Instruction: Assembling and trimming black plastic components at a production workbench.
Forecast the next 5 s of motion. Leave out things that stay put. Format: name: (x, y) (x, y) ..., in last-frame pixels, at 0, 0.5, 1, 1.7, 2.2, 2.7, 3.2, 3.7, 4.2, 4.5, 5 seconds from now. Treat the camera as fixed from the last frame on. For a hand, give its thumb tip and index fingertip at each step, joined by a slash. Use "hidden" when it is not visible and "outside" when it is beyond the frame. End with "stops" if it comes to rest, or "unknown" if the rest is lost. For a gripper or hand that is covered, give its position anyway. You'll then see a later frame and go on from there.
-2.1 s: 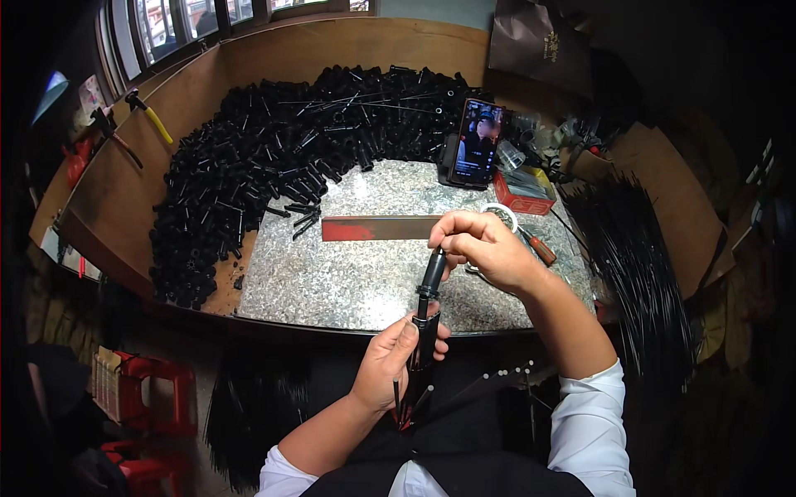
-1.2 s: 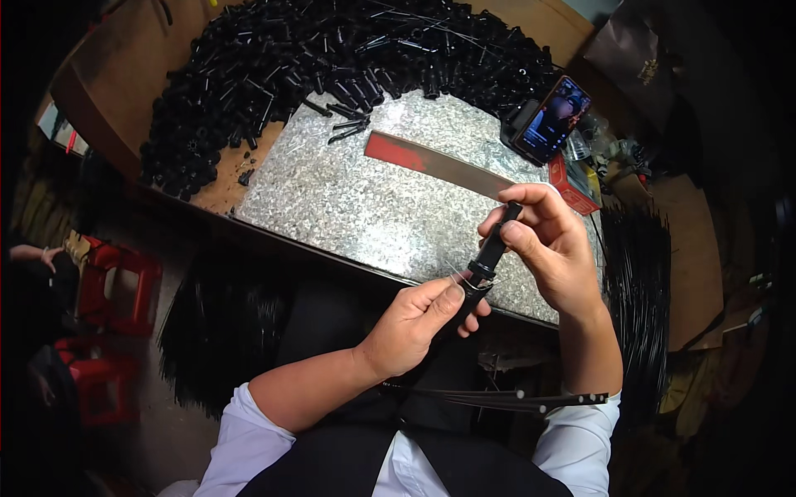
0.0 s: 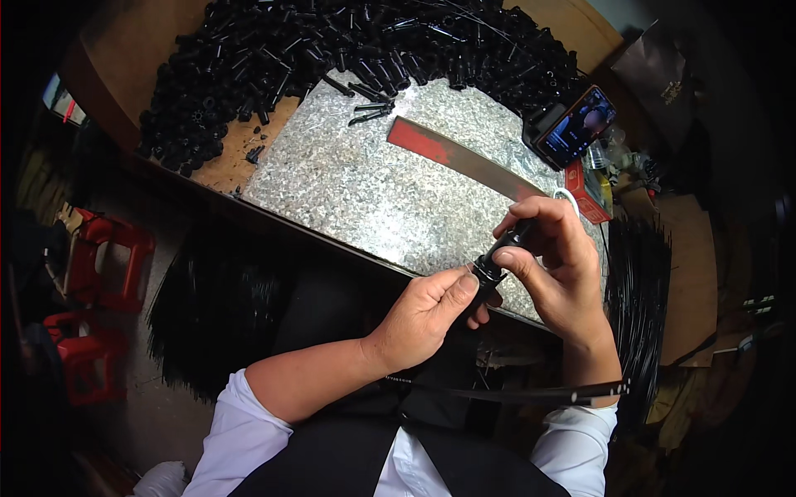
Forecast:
black umbrella rib bundle with plastic hub: (480, 281) (484, 282) (479, 280) (471, 286) (446, 282) (442, 289) (445, 291) (448, 288) (432, 310) (437, 333) (429, 341)
left hand: (475, 277)/(497, 291) (478, 280)/(497, 295) (472, 274)/(496, 282) (463, 277)/(492, 281) (444, 259)/(474, 260) (441, 267)/(464, 255) (441, 276)/(464, 252) (444, 282)/(470, 270) (425, 294)/(459, 278) (435, 318)/(466, 296) (438, 335)/(465, 294)
right hand: (500, 252)/(515, 211) (511, 252)/(521, 212) (500, 250)/(513, 202) (477, 294)/(494, 274) (449, 299)/(471, 264) (448, 296)/(439, 294) (449, 297)/(436, 296) (454, 298)/(442, 302) (445, 309)/(433, 323) (450, 336)/(440, 347) (442, 346)/(434, 351)

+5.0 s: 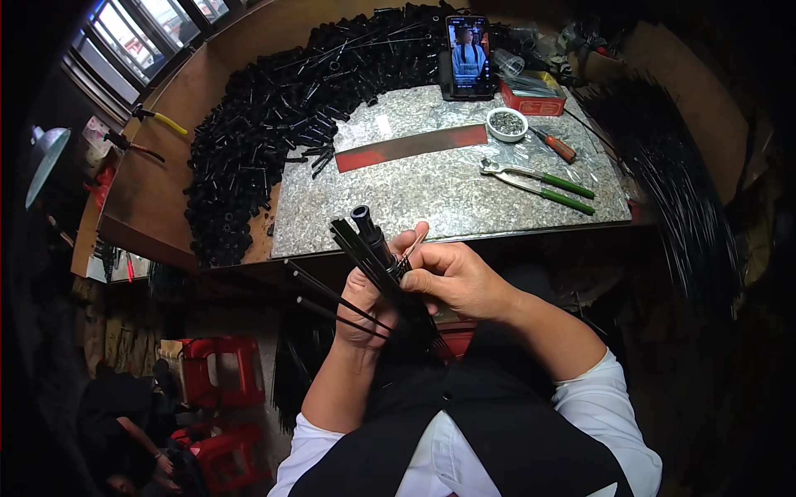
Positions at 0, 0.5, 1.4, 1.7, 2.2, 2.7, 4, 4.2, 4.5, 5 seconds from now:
black umbrella rib bundle with plastic hub: (391, 280) (387, 271) (385, 274) (381, 279) (369, 270) (365, 261) (358, 232) (351, 236) (346, 240) (344, 242)
left hand: (384, 269)/(407, 235) (374, 276)/(401, 237) (371, 255)/(402, 236) (365, 269)/(397, 243) (347, 259)/(378, 246) (347, 252)/(388, 220) (304, 255)/(343, 222) (356, 254)/(350, 225) (348, 241)/(341, 223) (343, 242)/(340, 227)
right hand: (402, 279)/(407, 288) (399, 280)/(403, 282) (397, 280)/(403, 283) (392, 287)/(398, 285) (385, 275)/(392, 283) (379, 267)/(383, 272) (373, 245)/(386, 250) (369, 246)/(384, 250) (364, 250)/(381, 253) (364, 256)/(373, 254)

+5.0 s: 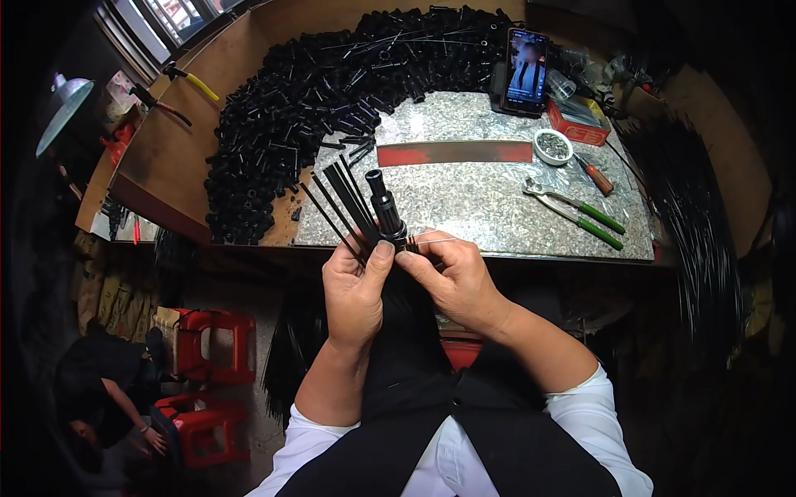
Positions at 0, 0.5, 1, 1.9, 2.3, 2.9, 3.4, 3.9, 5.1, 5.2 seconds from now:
black umbrella rib bundle with plastic hub: (386, 242) (382, 250) (377, 262) (356, 250) (343, 257) (343, 273) (340, 276) (392, 266) (377, 276) (375, 277)
green-handled metal pincers: (572, 210) (572, 210) (572, 210) (572, 210) (572, 210) (572, 210) (572, 210) (572, 210) (514, 233) (504, 238)
left hand: (387, 243)/(385, 226) (394, 255)/(386, 234) (383, 264)/(379, 243) (391, 248)/(359, 227) (369, 258)/(350, 238) (372, 267)/(359, 260) (370, 269)/(362, 266) (429, 277)/(419, 273) (423, 282)/(403, 281) (424, 284)/(401, 280)
right hand: (404, 260)/(412, 259) (402, 274)/(411, 270) (398, 280)/(417, 284) (376, 266)/(393, 262) (379, 273)/(385, 272) (371, 278)/(385, 275) (371, 287)/(377, 271) (543, 230)/(553, 210) (521, 276)/(549, 266) (520, 280)/(547, 268)

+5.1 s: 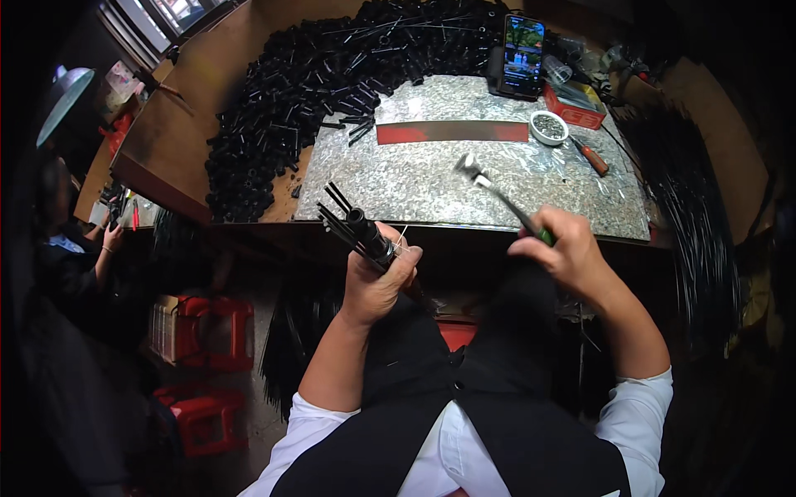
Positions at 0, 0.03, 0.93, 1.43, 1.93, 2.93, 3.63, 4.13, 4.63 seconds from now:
black umbrella rib bundle with plastic hub: (373, 246) (371, 247) (365, 246) (379, 258) (387, 258) (399, 252) (408, 239) (377, 228) (391, 236)
green-handled metal pincers: (507, 204) (498, 209) (460, 251) (468, 305) (470, 286) (482, 271) (479, 272) (505, 235) (503, 228)
left hand: (418, 252)/(399, 251) (420, 254)/(397, 250) (425, 269)/(394, 226) (414, 312)/(419, 261) (423, 298)/(417, 257) (436, 304)/(415, 240) (423, 279)/(414, 236) (391, 253)/(400, 236) (438, 277)/(409, 240)
right hand: (515, 248)/(543, 237) (515, 251)/(540, 240) (496, 257)/(504, 239) (488, 356)/(482, 331) (497, 326)/(476, 299) (519, 274)/(532, 258) (504, 298)/(516, 270) (530, 268)/(558, 260) (536, 230)/(555, 212)

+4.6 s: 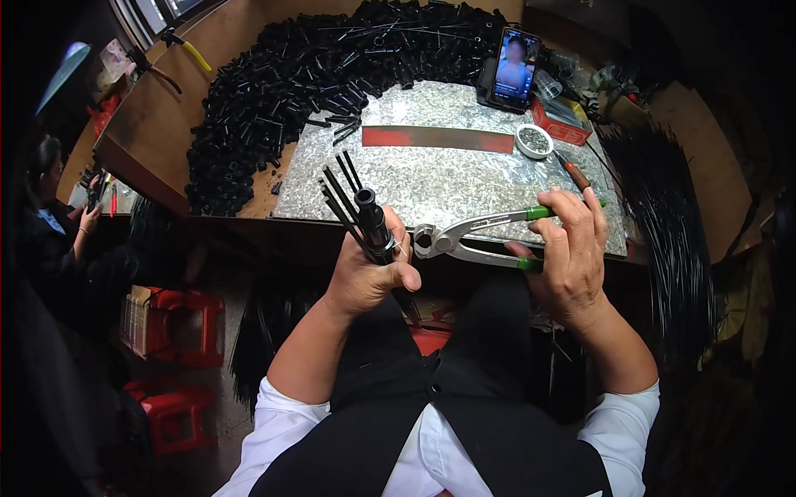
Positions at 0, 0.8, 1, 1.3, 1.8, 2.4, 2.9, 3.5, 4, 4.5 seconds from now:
black umbrella rib bundle with plastic hub: (376, 239) (385, 240) (380, 239) (377, 242) (378, 248) (398, 277) (395, 254) (410, 239) (405, 227) (422, 233)
green-handled metal pincers: (488, 237) (472, 243) (466, 254) (457, 260) (466, 263) (472, 314) (488, 283) (494, 276) (478, 270) (485, 274)
left hand: (421, 283)/(392, 244) (438, 271)/(399, 250) (437, 266)/(400, 241) (435, 256)/(399, 247) (438, 271)/(398, 252) (431, 332)/(429, 276) (435, 302)/(437, 251) (442, 288)/(444, 242) (439, 284)/(443, 239) (451, 287)/(449, 243)
right hand: (520, 241)/(540, 225) (503, 247)/(531, 236) (496, 268)/(520, 260) (491, 288)/(502, 274) (489, 273)/(515, 267) (500, 356)/(507, 339) (516, 322)/(530, 286) (525, 309)/(537, 291) (515, 306)/(521, 293) (516, 308)/(502, 260)

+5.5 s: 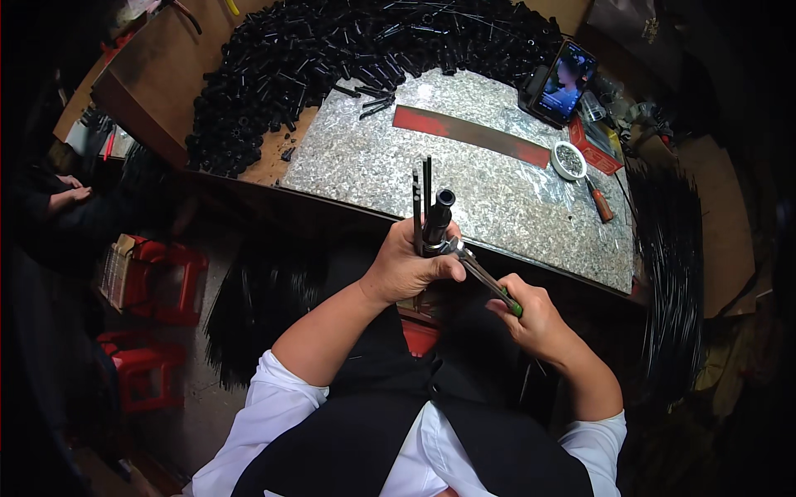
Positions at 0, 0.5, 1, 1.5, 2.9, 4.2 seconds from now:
black umbrella rib bundle with plastic hub: (432, 232) (401, 233) (410, 262) (412, 262) (438, 259) (419, 265)
green-handled metal pincers: (485, 276) (573, 196) (541, 136) (535, 137) (557, 224) (495, 241)
left hand: (468, 278)/(456, 246) (439, 271)/(431, 223) (445, 312)/(438, 250) (447, 307)/(438, 247) (475, 300)/(456, 232) (447, 325)/(449, 235)
right hand: (490, 307)/(495, 296) (572, 215)/(578, 208) (569, 162)/(572, 160) (568, 161)/(568, 157) (492, 257)/(492, 256) (447, 294)/(461, 276)

